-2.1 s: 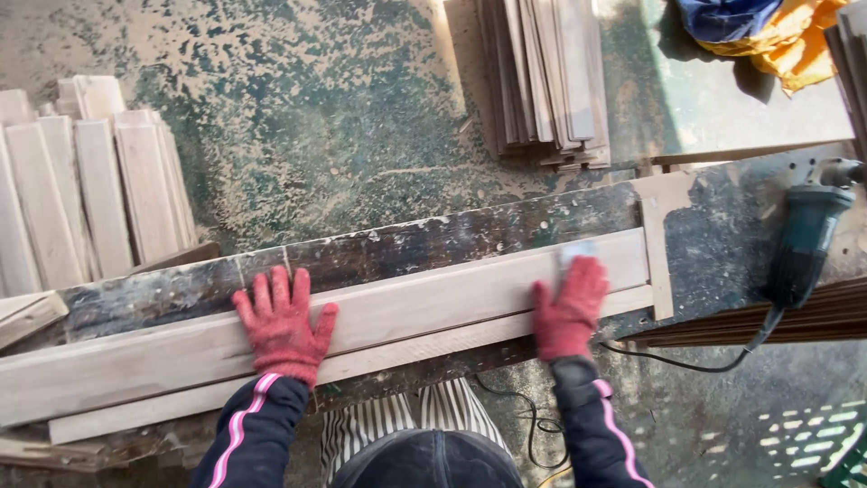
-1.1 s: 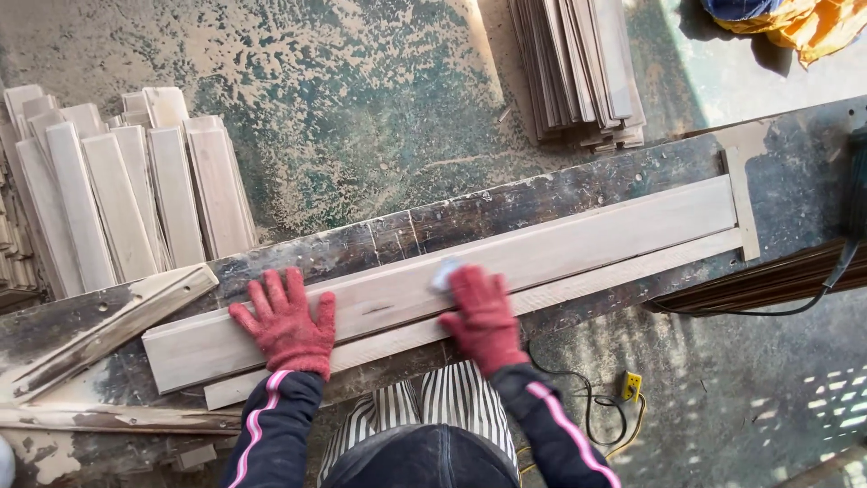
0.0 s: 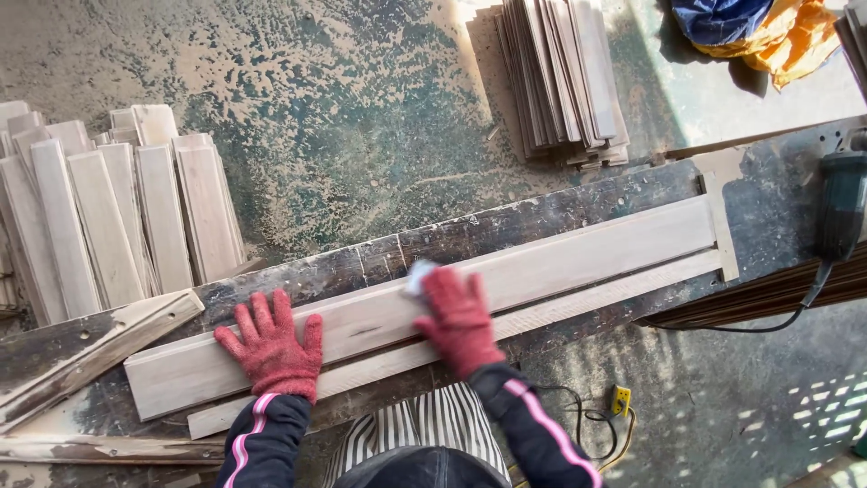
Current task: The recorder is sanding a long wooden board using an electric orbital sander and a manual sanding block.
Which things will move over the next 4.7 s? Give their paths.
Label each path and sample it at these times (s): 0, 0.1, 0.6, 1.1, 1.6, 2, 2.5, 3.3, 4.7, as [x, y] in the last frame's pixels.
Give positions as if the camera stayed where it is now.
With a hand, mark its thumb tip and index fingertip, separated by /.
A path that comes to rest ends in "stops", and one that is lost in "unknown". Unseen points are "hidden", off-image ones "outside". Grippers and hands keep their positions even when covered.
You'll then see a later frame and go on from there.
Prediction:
small pale blue sanding block: [423, 279] [507, 247] [442, 303] [470, 304] [521, 292] [448, 310] [526, 285] [489, 294] [682, 227]
left hand: [317, 319]/[278, 294] [317, 319]/[277, 294] [311, 322]/[273, 299] [316, 320]/[275, 296] [317, 319]/[276, 294] [387, 300]/[383, 278] [386, 299]/[385, 280] [386, 298]/[385, 281] [368, 300]/[367, 283]
right hand: [417, 325]/[429, 278] [485, 277]/[509, 244] [432, 337]/[445, 293] [451, 343]/[474, 302] [537, 311]/[536, 289] [457, 325]/[462, 302] [522, 296]/[542, 290] [495, 310]/[504, 295] [645, 241]/[681, 222]

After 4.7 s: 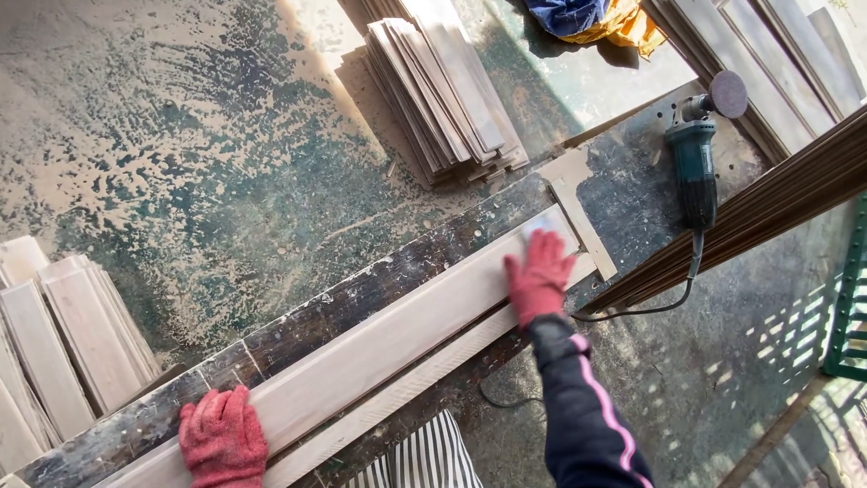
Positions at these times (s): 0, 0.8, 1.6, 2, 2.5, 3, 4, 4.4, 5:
small pale blue sanding block: [538, 233] [420, 320] [506, 266] [486, 286] [466, 276] hidden hidden hidden hidden
left hand: [251, 406]/[242, 390] [260, 407]/[250, 389] [295, 367]/[289, 347] [407, 323]/[394, 310] [254, 396]/[205, 380] [258, 390]/[210, 373] [280, 383]/[237, 376] [273, 386]/[222, 379] [277, 382]/[232, 377]
right hand: [510, 256]/[538, 227] [404, 373]/[422, 317] [478, 298]/[508, 259] [462, 322]/[488, 280] [431, 322]/[456, 266] [456, 304]/[475, 255] [501, 378]/[472, 330] [468, 409]/[427, 365] [473, 397]/[444, 346]

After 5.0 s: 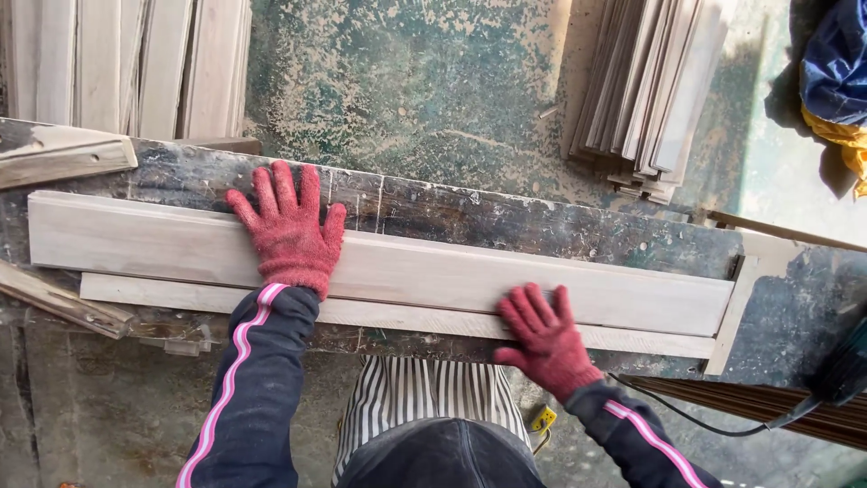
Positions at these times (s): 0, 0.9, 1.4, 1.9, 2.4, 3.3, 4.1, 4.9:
small pale blue sanding block: hidden [406, 282] [407, 287] [468, 305] [525, 323] hidden hidden hidden
left hand: [340, 208]/[308, 170] [345, 202]/[315, 163] [345, 204]/[318, 167] [339, 207]/[308, 170] [328, 207]/[297, 170] [323, 209]/[293, 170] [307, 201]/[281, 167] [304, 205]/[279, 167]
right hand: [490, 364]/[500, 301] [318, 345]/[343, 269] [314, 343]/[345, 270] [416, 327]/[469, 280] [435, 330]/[486, 286] [622, 305]/[659, 286] [673, 280]/[709, 281] [486, 319]/[543, 283]

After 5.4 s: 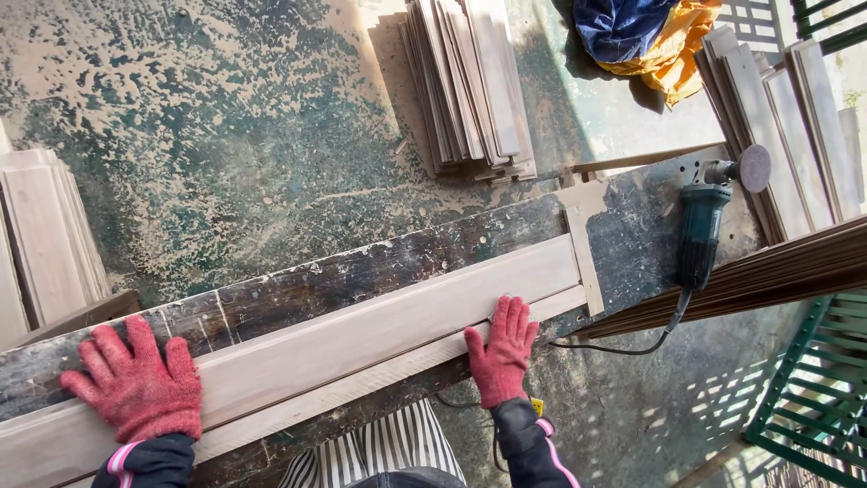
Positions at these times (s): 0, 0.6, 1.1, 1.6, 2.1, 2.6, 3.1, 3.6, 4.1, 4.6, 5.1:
small pale blue sanding block: hidden hidden hidden hidden hidden hidden hidden hidden [11, 458] [51, 448] [84, 440]
left hand: [177, 339]/[132, 319] [177, 336]/[132, 316] [172, 335]/[126, 316] [228, 331]/[177, 313] outside outside outside outside [4, 462]/outside [9, 465]/outside outside
right hand: [468, 331]/[506, 297] [502, 300]/[531, 269] [484, 284]/[504, 251] [301, 462]/[286, 394] [354, 422]/[318, 375] [265, 439]/[229, 390] outside/[64, 465] outside/[88, 463] outside [270, 389]/[279, 335] [267, 362]/[275, 312]

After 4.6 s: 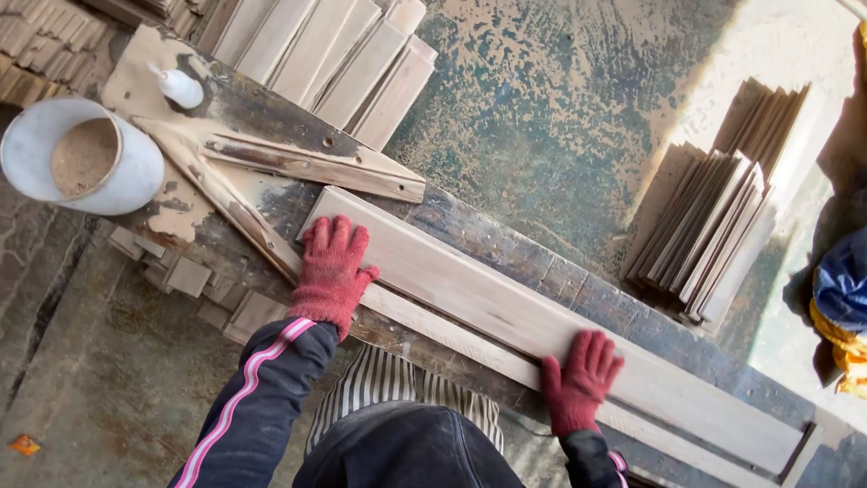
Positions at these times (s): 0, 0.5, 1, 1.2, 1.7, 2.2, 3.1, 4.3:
small pale blue sanding block: [468, 294] [462, 301] [458, 306] [535, 345] [470, 313] [516, 336] [482, 305] [429, 225]
left hand: [375, 270]/[361, 232] [367, 265]/[369, 235] [363, 260]/[367, 229] [345, 249]/[358, 224] [345, 261]/[370, 226] [333, 277]/[364, 226] [323, 280]/[357, 224] [357, 233]/[331, 207]
right hand: [542, 360]/[581, 331] [562, 342]/[593, 315] [380, 315]/[416, 279] [486, 339]/[521, 320] [403, 317]/[434, 286] [451, 329]/[484, 305] [403, 304]/[445, 272] [388, 306]/[392, 245]

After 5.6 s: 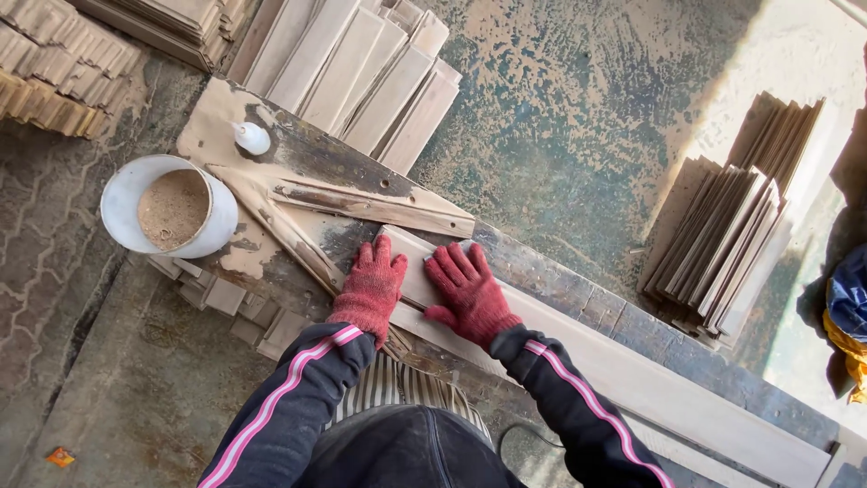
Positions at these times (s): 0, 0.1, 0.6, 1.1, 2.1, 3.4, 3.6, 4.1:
long pale wooden board: [583, 352] [583, 352] [583, 352] [583, 352] hidden [623, 425] [620, 429] [612, 416]
small pale blue sanding block: [465, 252] [477, 257] [497, 268] [555, 316] [624, 415] hidden hidden hidden
right hand: [423, 327]/[428, 265] [439, 336]/[445, 274] [442, 328]/[464, 277] [485, 331]/[519, 301] [601, 406]/[639, 398] [350, 428]/[390, 341] [345, 435]/[392, 347] [373, 364]/[435, 290]

